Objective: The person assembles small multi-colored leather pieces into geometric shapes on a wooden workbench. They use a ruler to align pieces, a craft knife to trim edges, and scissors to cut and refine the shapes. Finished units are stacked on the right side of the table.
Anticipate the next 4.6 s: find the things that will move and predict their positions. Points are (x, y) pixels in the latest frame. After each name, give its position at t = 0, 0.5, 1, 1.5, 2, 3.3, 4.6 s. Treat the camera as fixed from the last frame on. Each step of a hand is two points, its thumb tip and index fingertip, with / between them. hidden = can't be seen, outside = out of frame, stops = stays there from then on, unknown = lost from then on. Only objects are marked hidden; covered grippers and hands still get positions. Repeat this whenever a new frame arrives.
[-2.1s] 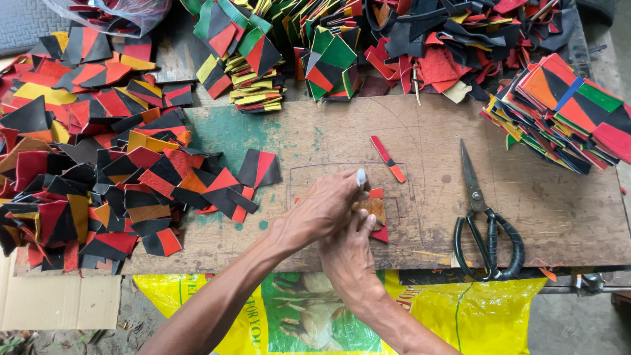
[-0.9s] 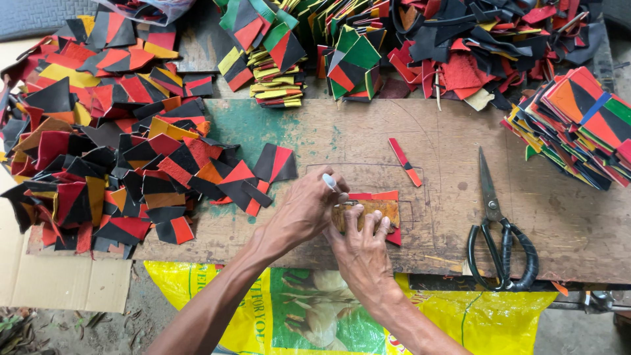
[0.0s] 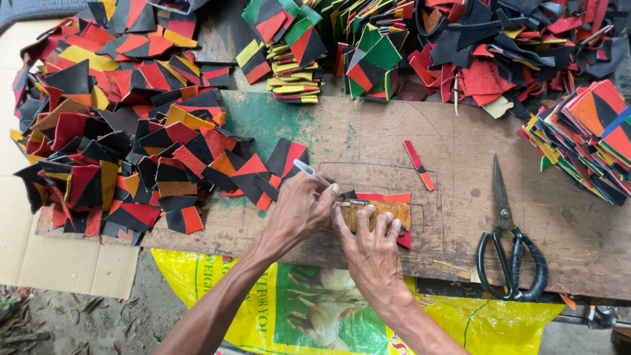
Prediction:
white ballpoint pen: (314, 176) (307, 173) (306, 180) (284, 205) (303, 194) (303, 223) (331, 218)
left hand: (335, 187)/(331, 188) (327, 181)/(325, 185) (319, 186)/(318, 187) (306, 212)/(306, 211) (315, 205)/(313, 199) (308, 228)/(315, 218) (330, 230)/(332, 219)
right hand: (358, 241)/(339, 206) (358, 239)/(338, 204) (359, 241)/(337, 206) (362, 241)/(337, 204) (360, 240)/(336, 206) (362, 237)/(338, 205) (350, 231)/(341, 206)

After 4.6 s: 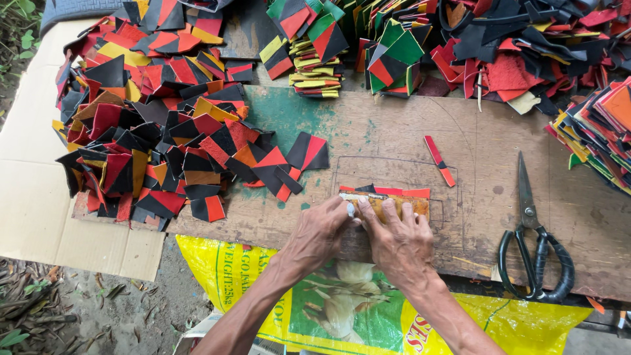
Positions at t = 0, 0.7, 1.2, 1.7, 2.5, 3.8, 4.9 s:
white ballpoint pen: (351, 211) (345, 205) (364, 211) (358, 209) (390, 220) (424, 229) (425, 224)
left hand: (349, 224)/(352, 213) (353, 221)/(359, 209) (364, 226)/(367, 211) (359, 224)/(361, 211) (379, 238)/(390, 218) (416, 239)/(433, 229) (422, 237)/(440, 223)
right hand: (369, 225)/(362, 200) (382, 229)/(366, 201) (380, 227)/(368, 203) (378, 227)/(367, 202) (402, 227)/(387, 205) (428, 225)/(401, 192) (428, 220)/(407, 192)

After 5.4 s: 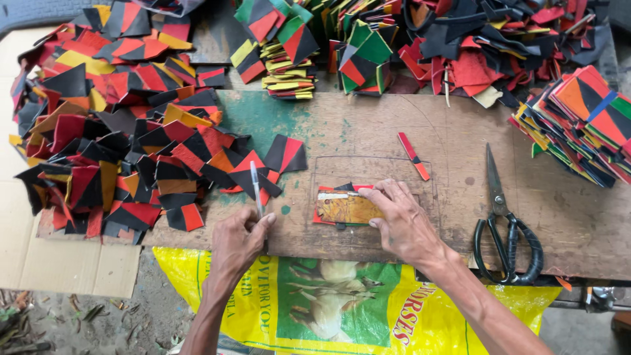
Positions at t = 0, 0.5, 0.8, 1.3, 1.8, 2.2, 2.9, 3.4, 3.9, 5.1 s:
white ballpoint pen: (258, 199) (260, 197) (258, 192) (269, 201) (312, 202) (312, 204) (300, 204) stops
worn yellow-brown rectangular template: (355, 208) (352, 212) (431, 179) (445, 199) (447, 196) (449, 202) stops
black-handled scissors: (501, 215) (501, 215) (501, 215) (501, 215) (501, 215) (501, 215) (501, 215) (501, 215) (506, 219) (426, 295)
orange, black and red leather piece: (393, 205) (393, 205) (393, 205) (393, 205) (393, 205) (393, 205) (391, 218) (394, 210) (401, 214) (386, 236)
left hand: (273, 214)/(261, 222) (272, 215)/(260, 223) (268, 209)/(258, 222) (264, 204)/(256, 218) (302, 215)/(286, 221) (312, 228)/(299, 235) (332, 192)/(327, 180) (336, 194)/(330, 183) (397, 210)/(395, 188) (401, 235)/(378, 213)
right hand: (377, 224)/(364, 190) (370, 225)/(367, 194) (442, 195)/(451, 179) (460, 207)/(474, 191) (453, 236)/(458, 228) (440, 242)/(444, 233) (388, 208)/(390, 195) (382, 192)/(387, 176) (501, 267)/(529, 240) (401, 326)/(409, 309)

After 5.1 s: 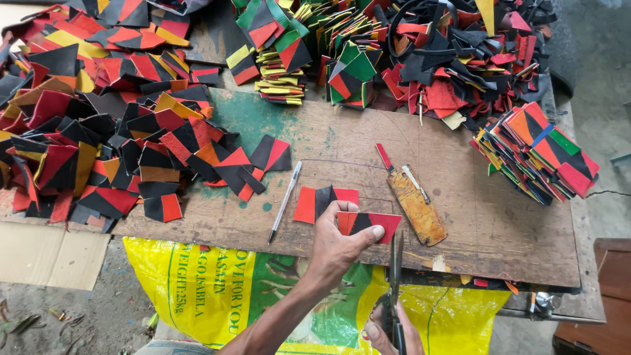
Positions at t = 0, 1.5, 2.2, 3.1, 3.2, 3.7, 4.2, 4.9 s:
white ballpoint pen: (285, 202) (285, 202) (285, 202) (285, 202) (285, 202) (285, 202) (285, 202) (268, 189)
black-handled scissors: (392, 298) (407, 296) (390, 297) (385, 292) (385, 293) (399, 303) (472, 237) (462, 233)
orange, black and red leather piece: (369, 226) (370, 231) (360, 216) (368, 237) (368, 240) (380, 251) (375, 211) (375, 211)
left hand: (379, 230)/(358, 212) (382, 239)/(370, 222) (364, 220)/(357, 206) (379, 245)/(377, 237) (381, 245)/(379, 237) (389, 256)/(390, 249) (333, 211)/(333, 195) (276, 202)/(277, 184)
right hand: (370, 325)/(377, 311) (384, 306)/(387, 318) (369, 332)/(376, 314) (370, 307)/(372, 315) (371, 308)/(373, 321) (382, 311)/(381, 316) (459, 256)/(487, 256) (375, 242)/(384, 205)

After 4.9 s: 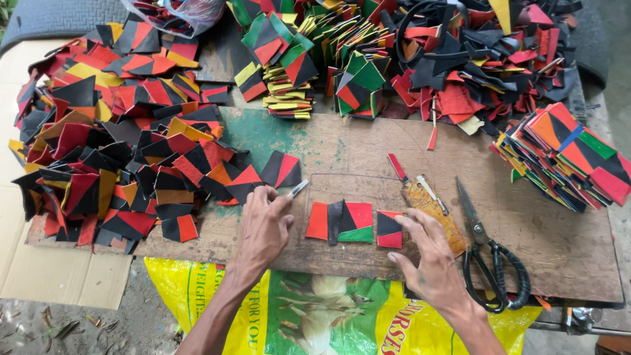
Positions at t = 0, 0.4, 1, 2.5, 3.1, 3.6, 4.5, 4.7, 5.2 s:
orange, black and red leather piece: (389, 229) (386, 226) (384, 226) (539, 253) (463, 228) (538, 231) (541, 221) (547, 224) (546, 223)
red, black and green leather piece: (356, 223) (356, 223) (355, 221) (516, 234) (450, 215) (518, 210) (527, 202) (517, 200) (518, 198)
orange-red leather piece: (317, 221) (323, 222) (322, 229) (396, 224) (350, 226) (459, 178) (480, 179) (485, 180) (487, 174)
narrow black leather strip: (334, 223) (334, 223) (332, 222) (432, 227) (373, 233) (482, 183) (492, 190) (493, 189) (494, 186)
left hand: (289, 219)/(289, 200) (326, 216)/(321, 199) (333, 216)/(325, 208) (418, 217)/(430, 188) (367, 215)/(384, 199) (482, 173)/(479, 162) (454, 198)/(484, 176) (463, 199)/(493, 175) (474, 191)/(493, 171)
right hand: (393, 258)/(400, 219) (387, 249)/(389, 209) (377, 227)/(386, 205) (530, 234)/(535, 229) (455, 211)/(460, 207) (535, 207)/(542, 206) (504, 225)/(523, 203) (485, 209)/(500, 188) (485, 205)/(501, 183)

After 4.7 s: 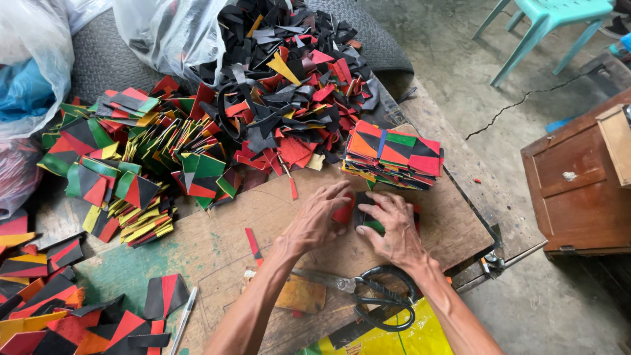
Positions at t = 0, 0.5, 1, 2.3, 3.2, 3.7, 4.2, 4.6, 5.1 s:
white ballpoint pen: (182, 323) (182, 323) (182, 323) (182, 323) (182, 323) (182, 323) (182, 323) (154, 344) (158, 310)
worn yellow-brown rectangular template: (293, 293) (293, 293) (293, 293) (293, 293) (293, 293) (293, 293) (293, 293) (293, 293) (235, 300)
black-handled scissors: (355, 288) (355, 288) (355, 288) (355, 288) (355, 288) (355, 288) (343, 322) (332, 300) (337, 286)
left hand: (340, 231)/(350, 199) (346, 218)/(350, 194) (346, 225)/(353, 197) (332, 239)/(336, 215) (340, 223)/(343, 204) (343, 223)/(347, 209) (218, 341)/(211, 329) outside (105, 342)/(89, 340)
right hand: (360, 231)/(360, 207) (359, 226)/(360, 202) (379, 232)/(379, 203) (400, 237)/(405, 208) (361, 218)/(360, 202) (362, 222)/(361, 205) (354, 299)/(350, 286) (329, 305)/(327, 284) (251, 336)/(243, 314)

